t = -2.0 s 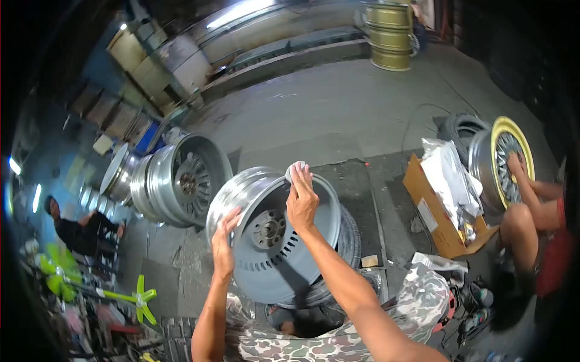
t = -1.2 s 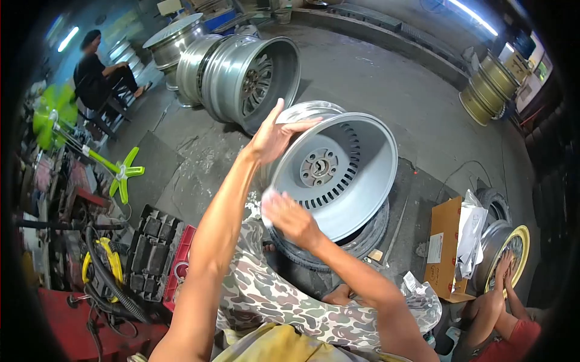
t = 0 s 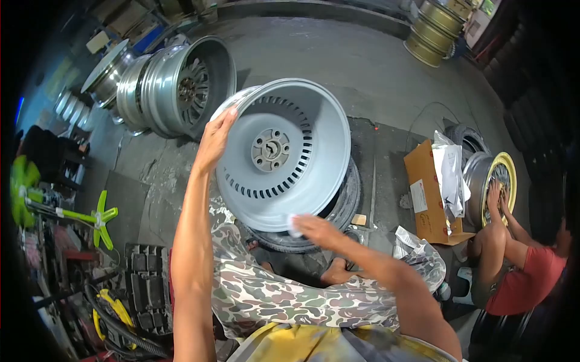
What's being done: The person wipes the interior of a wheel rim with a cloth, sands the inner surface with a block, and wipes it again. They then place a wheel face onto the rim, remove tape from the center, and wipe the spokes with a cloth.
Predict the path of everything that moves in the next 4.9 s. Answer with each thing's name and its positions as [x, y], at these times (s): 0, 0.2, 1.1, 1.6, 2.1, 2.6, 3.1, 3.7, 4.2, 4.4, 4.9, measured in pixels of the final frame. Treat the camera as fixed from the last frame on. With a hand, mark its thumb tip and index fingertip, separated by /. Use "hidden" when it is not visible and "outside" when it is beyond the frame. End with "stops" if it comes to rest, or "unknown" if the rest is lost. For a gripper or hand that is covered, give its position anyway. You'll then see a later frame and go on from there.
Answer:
small white and purple cloth: [294, 224] [369, 180] [335, 199] [352, 170] [297, 81] [344, 179] [308, 229] [371, 237] [361, 239] stops
tan sanding block: [359, 219] [359, 219] [359, 219] [359, 219] [359, 219] [359, 219] [359, 219] [359, 219] [358, 218] [371, 202] [343, 177]
left hand: [234, 111]/[240, 106] [235, 112]/[241, 106] [241, 115]/[247, 109] [245, 118]/[249, 108] [241, 116]/[247, 107] [240, 115]/[246, 107] [237, 115]/[242, 110] [228, 114]/[232, 113] [236, 119]/[240, 115] [235, 118]/[239, 114] [243, 122]/[245, 114]
right hand: [306, 232]/[295, 224] [366, 190]/[364, 186] [333, 200]/[336, 202] [349, 173]/[351, 173] [294, 97]/[291, 88] [344, 181]/[343, 177] [305, 230]/[307, 226] [366, 240]/[370, 240] [356, 220]/[366, 220] [368, 200]/[372, 203] [340, 182]/[342, 175]

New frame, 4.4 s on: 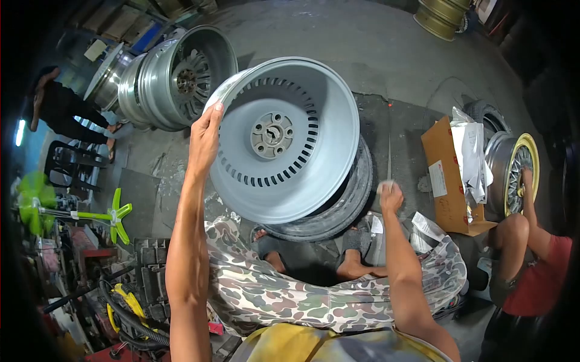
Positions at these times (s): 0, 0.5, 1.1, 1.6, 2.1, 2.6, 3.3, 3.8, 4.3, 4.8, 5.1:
grey alloy wheel rim: [281, 140] [272, 148] [268, 153] [269, 145] [277, 141] [281, 140] [277, 140] [275, 138] stops
small white and purple cloth: [377, 224] [377, 224] [377, 224] [377, 224] [377, 224] [376, 223] [333, 203] [325, 208] [317, 216] [341, 194] [308, 210]
tan sanding block: [385, 186] [349, 162] [315, 196] [288, 225] [401, 194] [377, 200] stops
left hand: [219, 107]/[226, 102] [226, 110]/[232, 101] [231, 109]/[235, 100] [218, 102]/[225, 98] [213, 102]/[223, 100] [212, 103]/[221, 100] [208, 101]/[215, 103] [206, 98]/[216, 100] [204, 97]/[215, 100] [203, 98]/[212, 102] [200, 97]/[210, 102]
right hand: [383, 184]/[387, 187] [350, 166]/[351, 158] [324, 189]/[322, 188] [294, 227]/[293, 222] [403, 193]/[401, 192] [370, 222]/[378, 223] [332, 205]/[334, 189] [322, 215]/[325, 199] [315, 218]/[317, 208] [338, 181]/[338, 184] [308, 196]/[303, 213]

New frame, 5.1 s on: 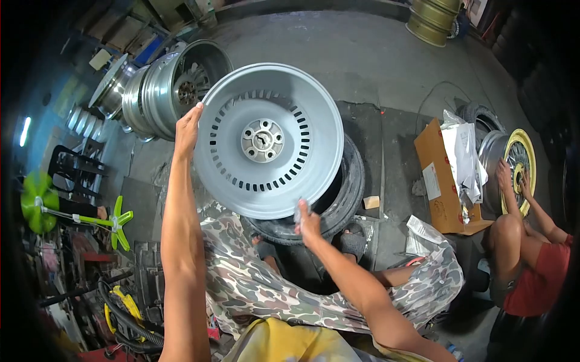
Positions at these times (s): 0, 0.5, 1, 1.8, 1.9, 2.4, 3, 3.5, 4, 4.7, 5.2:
grey alloy wheel rim: [267, 141] [267, 139] [266, 140] [280, 142] [273, 142] [268, 144] [262, 143] [268, 140] [266, 138] [264, 139] [261, 138]
small white and purple cloth: [301, 211] [316, 202] [379, 179] [369, 229] stops
tan sanding block: [372, 202] [372, 202] [372, 202] [371, 201] [378, 192] hidden hidden hidden hidden hidden [295, 127]
left hand: [200, 104]/[209, 110] [197, 103]/[205, 108] [198, 105]/[206, 107] [235, 113]/[230, 103] [231, 110]/[227, 104] [241, 114]/[237, 103] [239, 113]/[237, 101] [239, 114]/[237, 102] [243, 115]/[241, 100] [242, 115]/[241, 100] [238, 115]/[237, 101]
right hand: [302, 199]/[298, 216] [313, 193]/[314, 209] [378, 172]/[384, 184] [369, 204]/[379, 204] [374, 189]/[380, 191] [253, 112]/[252, 110] [291, 162]/[289, 159] [251, 159]/[245, 157] [257, 129]/[256, 126] [305, 150]/[301, 151] [291, 124]/[292, 129]

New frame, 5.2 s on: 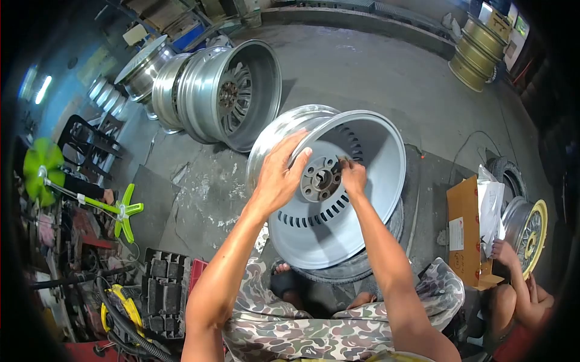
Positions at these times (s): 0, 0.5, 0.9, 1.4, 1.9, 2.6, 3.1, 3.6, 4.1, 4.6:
tan sanding block: [344, 163] [344, 177] [344, 187] [320, 199] [296, 210] [299, 177] [290, 219] [330, 180] [370, 140] [369, 220]
left hand: [307, 153]/[305, 133] [305, 151]/[303, 133] [303, 149]/[300, 131] [301, 148]/[298, 132] [299, 144]/[294, 130] [302, 149]/[298, 131] [297, 144]/[295, 129] [301, 151]/[300, 132] [299, 147]/[297, 132] [292, 158]/[294, 130]
right hand: [342, 160]/[341, 164] [304, 176]/[298, 171] [343, 192]/[342, 188] [287, 177]/[284, 177] [310, 222]/[309, 219] [295, 180]/[295, 175] [296, 227]/[290, 219] [273, 203]/[273, 207] [378, 137]/[371, 127] [376, 231]/[364, 223]

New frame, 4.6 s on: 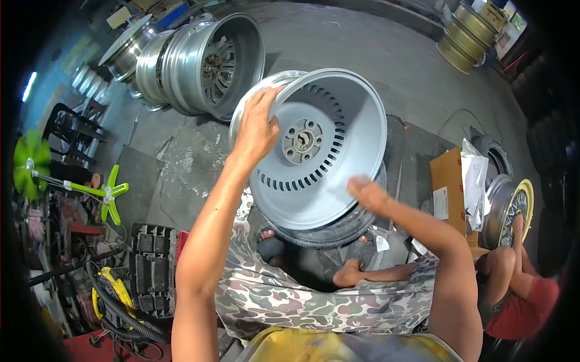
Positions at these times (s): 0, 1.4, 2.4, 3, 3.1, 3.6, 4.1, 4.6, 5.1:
grey alloy wheel rim: [311, 148] [313, 154] [314, 154] [334, 159] [337, 156] [347, 155] [353, 157] [338, 154] [330, 162]
tan sanding block: [353, 184] [369, 167] [386, 169] [404, 158] hidden hidden hidden hidden [417, 144]
left hand: [276, 114]/[279, 87] [287, 125]/[294, 98] [251, 108]/[248, 116] [349, 153]/[342, 154] [369, 150]/[363, 151] [368, 124]/[371, 117] [282, 120]/[283, 127] [264, 105]/[257, 117] [252, 133]/[248, 138]
right hand: [361, 195]/[349, 186] [372, 182]/[364, 168] [394, 165]/[387, 163] [400, 154]/[405, 168] [417, 153]/[426, 159] [423, 141]/[424, 161] [431, 148]/[433, 167] [425, 147]/[418, 162] [417, 143]/[422, 147]

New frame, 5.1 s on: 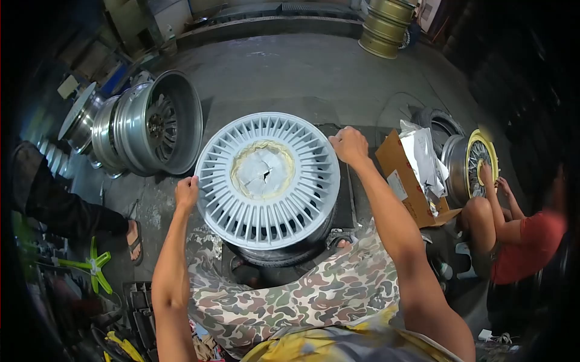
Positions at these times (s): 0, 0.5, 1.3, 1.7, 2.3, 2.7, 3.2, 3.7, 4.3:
tan sanding block: [333, 139] [354, 135] [371, 151] [374, 161] [361, 166] [363, 168] [371, 163] [413, 204] [360, 247]
left hand: [195, 176]/[194, 182] [248, 181]/[246, 178] [261, 177]/[256, 160] [246, 162]/[247, 164] [256, 173]/[249, 181] [255, 178]/[247, 185] [251, 168]/[248, 170] [217, 197]/[215, 197] [205, 288]/[198, 280]
right hand: [332, 139]/[340, 141] [355, 141]/[361, 119] [367, 156]/[377, 158] [371, 166]/[377, 165] [360, 172]/[368, 169] [359, 176]/[369, 174] [365, 170]/[373, 167] [404, 208]/[413, 213] [353, 247]/[357, 249]

